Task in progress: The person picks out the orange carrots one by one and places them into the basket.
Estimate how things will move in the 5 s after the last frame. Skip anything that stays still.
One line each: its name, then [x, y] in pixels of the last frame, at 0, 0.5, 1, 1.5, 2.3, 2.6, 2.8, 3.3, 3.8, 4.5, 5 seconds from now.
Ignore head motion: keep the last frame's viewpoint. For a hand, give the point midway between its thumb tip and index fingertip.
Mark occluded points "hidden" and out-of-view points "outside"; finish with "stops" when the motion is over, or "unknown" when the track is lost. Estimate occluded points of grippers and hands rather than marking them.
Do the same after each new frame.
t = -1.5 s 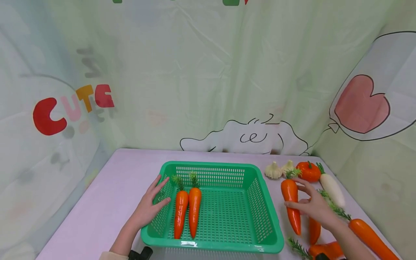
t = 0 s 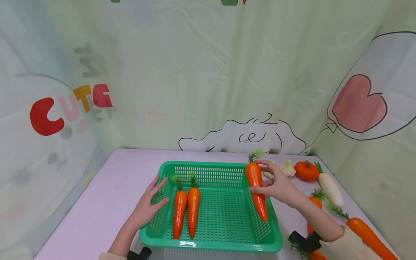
orange carrot with green top: [256, 188] [242, 187] [231, 184] [220, 187] [209, 193] [207, 196] [206, 198] [206, 202] [206, 205] [205, 208] [205, 209]
right hand: [262, 173] [248, 174] [236, 172] [225, 176] [213, 183] [212, 186] [211, 188] [212, 192] stops

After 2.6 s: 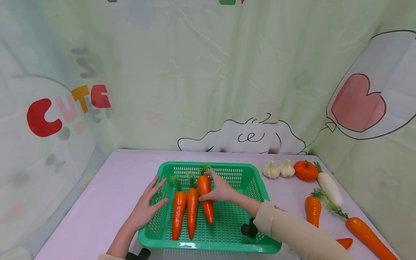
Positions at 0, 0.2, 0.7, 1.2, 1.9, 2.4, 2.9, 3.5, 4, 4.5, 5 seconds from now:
orange carrot with green top: [206, 196] [205, 199] [205, 202] [205, 206] stops
right hand: [211, 187] [210, 189] [211, 193] [210, 195] [210, 198] [211, 196] [214, 191] [227, 181] [245, 180] [259, 180] [274, 180]

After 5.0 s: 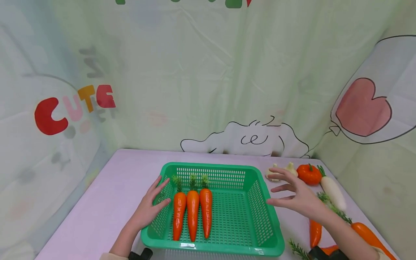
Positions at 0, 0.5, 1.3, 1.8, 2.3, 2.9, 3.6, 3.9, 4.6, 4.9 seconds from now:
right hand: [278, 183] [296, 180] [321, 188] [324, 193] [324, 197] [323, 203] [321, 208] [319, 208] [320, 209] [321, 205]

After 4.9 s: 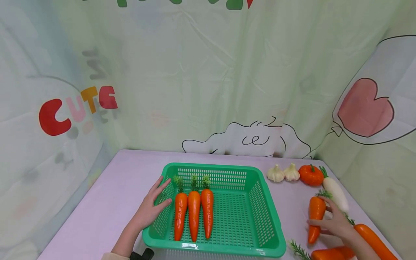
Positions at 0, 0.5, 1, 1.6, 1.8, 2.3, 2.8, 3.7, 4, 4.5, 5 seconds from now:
orange carrot with green top: [316, 218] [310, 210] [302, 205] [285, 200] [280, 199] [264, 199] [247, 199] [231, 199] [225, 202] [221, 207] [218, 211]
right hand: [323, 206] [317, 198] [309, 193] [292, 187] [285, 187] [269, 186] [252, 187] [235, 189] [229, 194] [225, 200] [224, 203]

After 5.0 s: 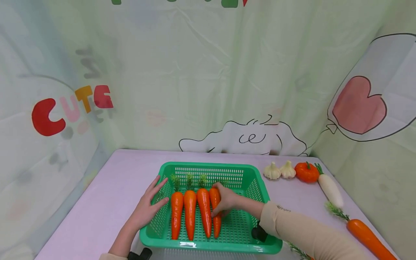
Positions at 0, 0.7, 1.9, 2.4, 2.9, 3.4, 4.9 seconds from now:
right hand: [221, 201] [222, 200] [252, 185] [279, 185] [301, 193] [320, 203] unknown

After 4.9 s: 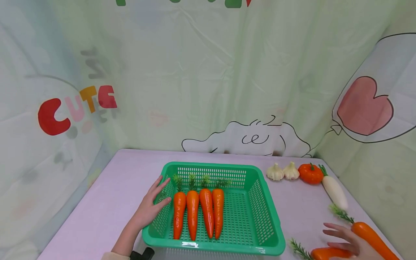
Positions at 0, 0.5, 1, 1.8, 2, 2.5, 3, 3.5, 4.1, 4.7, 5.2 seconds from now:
orange carrot with green top: [332, 253] [333, 255] [326, 253] [322, 238] [321, 235] [318, 224] [303, 215] [279, 201] [256, 197] [243, 203] [238, 209]

